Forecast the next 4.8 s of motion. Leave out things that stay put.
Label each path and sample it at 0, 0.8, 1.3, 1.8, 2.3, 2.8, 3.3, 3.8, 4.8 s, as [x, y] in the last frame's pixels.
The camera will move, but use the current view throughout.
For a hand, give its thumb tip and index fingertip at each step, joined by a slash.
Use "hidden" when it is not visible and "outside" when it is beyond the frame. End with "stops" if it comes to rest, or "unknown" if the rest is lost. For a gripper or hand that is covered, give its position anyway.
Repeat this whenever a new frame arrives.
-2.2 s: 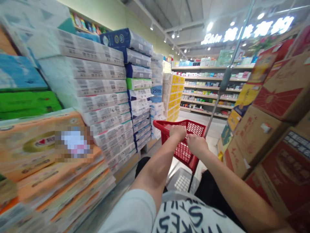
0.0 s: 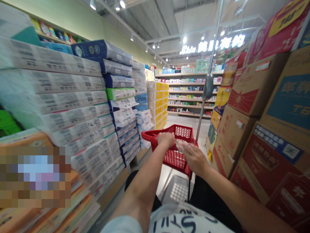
white cleaning wipe: [179, 146] [180, 139] [179, 141] [178, 141] [178, 141] [178, 140] [179, 139] [179, 140] hidden
right hand: [186, 154]/[178, 147] [179, 144]/[179, 144] stops

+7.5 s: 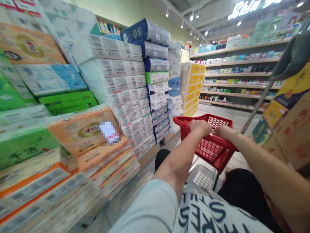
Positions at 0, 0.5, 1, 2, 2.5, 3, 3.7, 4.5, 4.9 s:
small red shopping cart: [207, 138] [207, 139] [208, 138] [205, 137] [206, 137] [206, 137] [205, 137] [204, 132] [205, 131]
white cleaning wipe: hidden hidden hidden hidden hidden [217, 126] [216, 134] [212, 129] [214, 130]

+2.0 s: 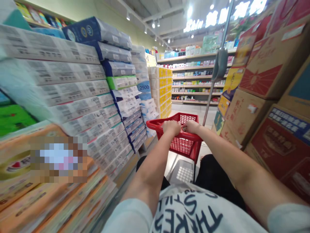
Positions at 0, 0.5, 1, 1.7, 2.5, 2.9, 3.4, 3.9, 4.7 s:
white cleaning wipe: hidden hidden [187, 125] [186, 132] [182, 128] [185, 129] [184, 128] [186, 128] [183, 128]
right hand: [186, 130]/[186, 131] [186, 130]/[190, 129] [188, 125]/[184, 120] [191, 135]/[185, 133] [184, 131]/[178, 127] [186, 130]/[182, 129] [188, 130]/[182, 130] [190, 130]/[184, 130] [186, 130]/[181, 131]

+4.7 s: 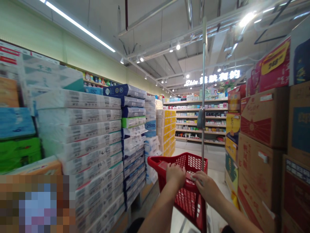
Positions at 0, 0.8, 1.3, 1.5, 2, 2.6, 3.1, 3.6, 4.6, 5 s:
small red shopping cart: [184, 182] [187, 188] [187, 186] [186, 187] [186, 185] [184, 185] stops
right hand: [194, 180]/[188, 181] [198, 185]/[194, 184] [197, 186]/[192, 184] [198, 183]/[193, 183] [198, 185]/[190, 180] [194, 195]/[185, 183] [201, 193]/[192, 182] [200, 183]/[193, 180] [203, 191]/[197, 181] [194, 185]/[186, 183]

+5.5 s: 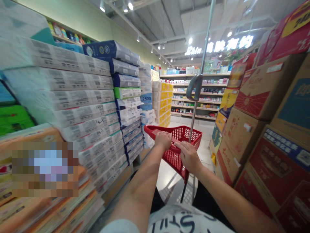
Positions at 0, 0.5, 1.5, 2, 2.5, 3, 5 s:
small red shopping cart: [174, 148] [176, 149] [178, 150] [178, 152] [177, 149] [180, 146] [180, 149]
white cleaning wipe: hidden hidden hidden [182, 148] [188, 153] [194, 149] hidden
left hand: [171, 133]/[170, 138] [172, 134]/[171, 138] [175, 136]/[173, 140] [180, 137]/[180, 138] [185, 150]/[184, 139] [195, 147]/[193, 139] [174, 145]/[172, 148]
right hand: [181, 150]/[174, 144] [179, 149]/[174, 144] [178, 147]/[177, 147] [182, 148]/[179, 144] [187, 145]/[182, 145] [192, 142]/[190, 142] [169, 146]/[166, 148]

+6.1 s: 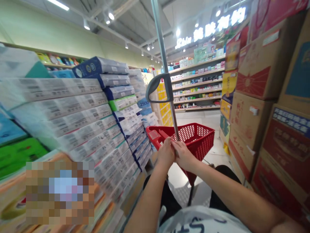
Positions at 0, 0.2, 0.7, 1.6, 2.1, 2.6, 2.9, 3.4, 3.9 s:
white cleaning wipe: [175, 150] [177, 150] [187, 136] [175, 146] [177, 143] [177, 144] [175, 146] [176, 147] [180, 148]
left hand: [171, 145]/[171, 138] [172, 145]/[173, 140] [175, 144]/[173, 147] [166, 139]/[166, 141] [165, 140]/[163, 143] [159, 141]/[159, 143] [156, 141]/[155, 144] [154, 141]/[154, 146] [156, 140]/[156, 144]
right hand: [176, 155]/[169, 141] [177, 154]/[172, 143] [188, 133]/[185, 127] [175, 147]/[170, 143] [181, 147]/[174, 142] [178, 149]/[173, 145] [178, 150]/[172, 148] [179, 151]/[174, 150] [181, 152]/[174, 146]

